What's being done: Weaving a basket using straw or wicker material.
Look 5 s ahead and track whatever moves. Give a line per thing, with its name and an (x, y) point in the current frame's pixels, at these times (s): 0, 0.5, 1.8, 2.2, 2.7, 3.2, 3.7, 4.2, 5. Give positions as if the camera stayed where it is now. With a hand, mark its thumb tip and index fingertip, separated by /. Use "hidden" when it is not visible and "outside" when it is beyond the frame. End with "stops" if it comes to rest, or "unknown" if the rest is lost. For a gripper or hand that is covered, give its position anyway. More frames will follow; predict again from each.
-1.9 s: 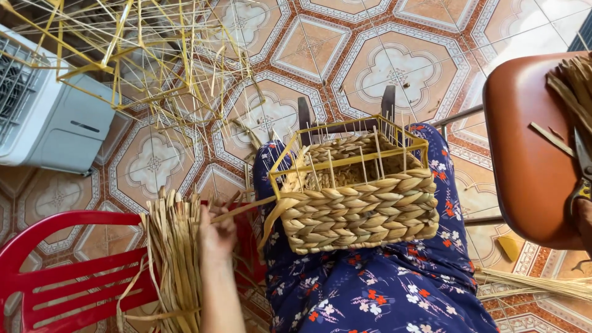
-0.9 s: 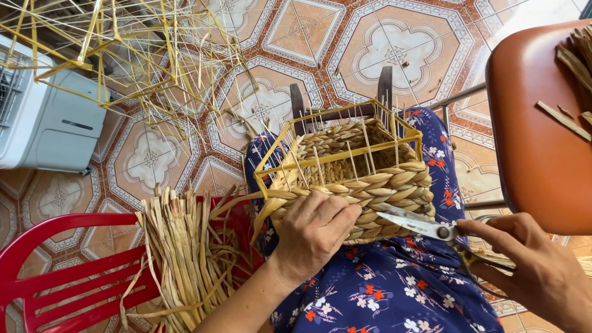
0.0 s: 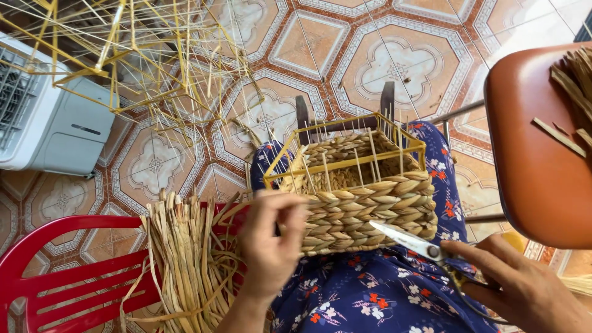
woven basket with yellow wire frame: (352, 188) (340, 195) (348, 192) (348, 193) (349, 193) (348, 193) (349, 194) stops
metal scissors: (435, 252) (375, 207) (388, 208) (393, 215) (395, 215) (447, 218) (411, 202) (457, 194) (457, 204)
left hand: (299, 202)/(297, 204) (302, 185)/(289, 163) (341, 180)/(323, 152) (335, 170)/(318, 166) (333, 169)/(317, 167) (314, 151)/(306, 151) (359, 169)/(350, 165) (336, 143)/(333, 143) (327, 135)/(328, 137)
right hand: (462, 289)/(447, 244) (408, 243)/(392, 192) (426, 242)/(403, 195) (424, 251)/(404, 199) (432, 250)/(409, 198) (473, 261)/(464, 212) (439, 242)/(421, 194) (475, 238)/(470, 191) (478, 238)/(475, 198)

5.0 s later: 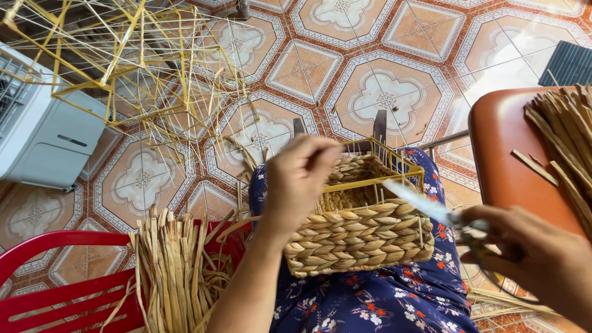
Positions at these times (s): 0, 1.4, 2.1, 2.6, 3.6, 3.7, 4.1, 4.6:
woven basket with yellow wire frame: (357, 211) (340, 208) (351, 215) (360, 209) (348, 204) (346, 204) (329, 205) (318, 204)
metal scissors: (453, 220) hidden (571, 187) stops
left hand: (337, 151)/(338, 153) (308, 233)/(311, 220) (316, 228)/(329, 216) (362, 207)/(371, 199) (305, 235)/(307, 221) (307, 238)/(306, 222) (295, 240)/(297, 220) (278, 226)/(283, 219)
right hand: (472, 254)/(469, 215) (355, 252)/(329, 220) (389, 243)/(367, 212) (397, 249)/(377, 211) (549, 213)/(561, 206) (545, 214)/(559, 205) outside outside

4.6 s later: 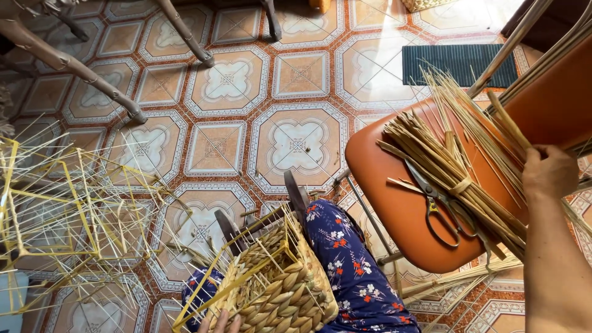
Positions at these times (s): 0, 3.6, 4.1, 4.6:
woven basket with yellow wire frame: (264, 282) (271, 299) stops
metal scissors: (433, 198) hidden (288, 202) (280, 272)
long straw strand: hidden outside (253, 265) (249, 268)
short thick straw piece: (511, 125) hidden (357, 208) (357, 208)
left hand: (234, 325)/(235, 317) outside (252, 315)/(261, 310) (234, 296)/(242, 262)
right hand: (532, 152)/(535, 153) (323, 262)/(316, 239) (276, 244)/(277, 218) (277, 294)/(273, 266)

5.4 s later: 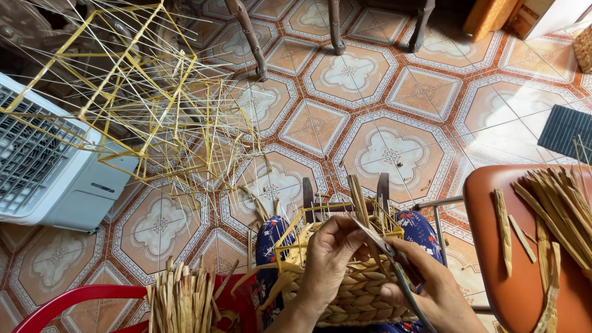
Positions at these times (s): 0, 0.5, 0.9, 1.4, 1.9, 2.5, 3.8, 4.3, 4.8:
metal scissors: (392, 259) (399, 258) (423, 267) (454, 279) (486, 238) (562, 263) (562, 263) (562, 263) hidden
long straw strand: (363, 217) (376, 243) (277, 184) (294, 181) (286, 200) (332, 198) (401, 229) (407, 237) (384, 244)
left hand: (361, 233)/(363, 232) (369, 237)/(372, 235) (224, 178)/(232, 173) (210, 182)/(217, 176) (220, 202)/(225, 195) (311, 246)/(319, 242) (369, 311)/(353, 318) (373, 319)/(359, 325) (361, 301)/(362, 273)
right hand: (381, 291)/(389, 244) (396, 289)/(397, 252) (540, 260)/(567, 234) (453, 301)/(436, 267) (475, 250)/(470, 231) (493, 254)/(482, 241) (420, 189)/(410, 192) (446, 163)/(437, 167) unknown

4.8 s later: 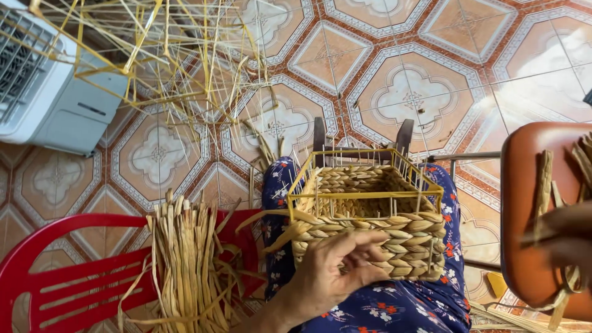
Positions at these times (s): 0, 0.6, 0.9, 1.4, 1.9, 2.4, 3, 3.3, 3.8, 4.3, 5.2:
long straw strand: (411, 210) (378, 217) (350, 209) (459, 253) (445, 248) (459, 246) (440, 266) (379, 195) (359, 241) (362, 246) (354, 162)
left hand: (384, 270)/(386, 240) (321, 218)/(320, 207) (323, 207)/(323, 195) (331, 208)/(325, 211) (324, 219)/(318, 221) (337, 227)/(333, 220) (347, 208)/(341, 208) (344, 218)/(345, 210) (344, 218)/(344, 213) (339, 221)/(341, 215) (338, 217)/(337, 211)

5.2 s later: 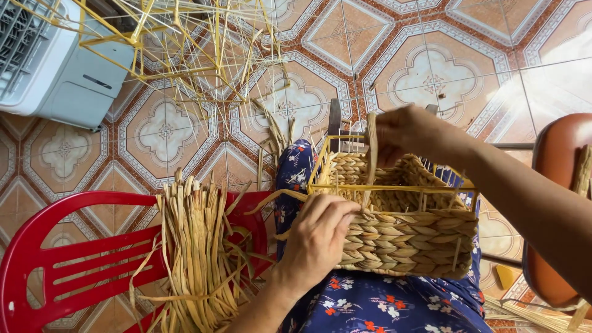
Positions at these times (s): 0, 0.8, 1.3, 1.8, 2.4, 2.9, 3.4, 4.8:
long straw strand: (372, 157) (373, 170) (372, 181) (364, 202) (329, 272) (346, 242) (332, 302) (366, 236)
left hand: (354, 216)/(353, 210) (352, 234)/(359, 223) (354, 234)/(357, 226) (356, 250)/(345, 247) (289, 325)/(289, 316) (335, 259)/(327, 265) (349, 259)/(349, 263) (357, 207)/(348, 208)
right hand: (377, 127)/(374, 136) (357, 178)/(357, 174) (357, 196)/(360, 194) (403, 151)/(396, 139) (368, 221)/(367, 208) (372, 218)/(370, 208) (361, 262)/(350, 239) (378, 240)/(378, 230)

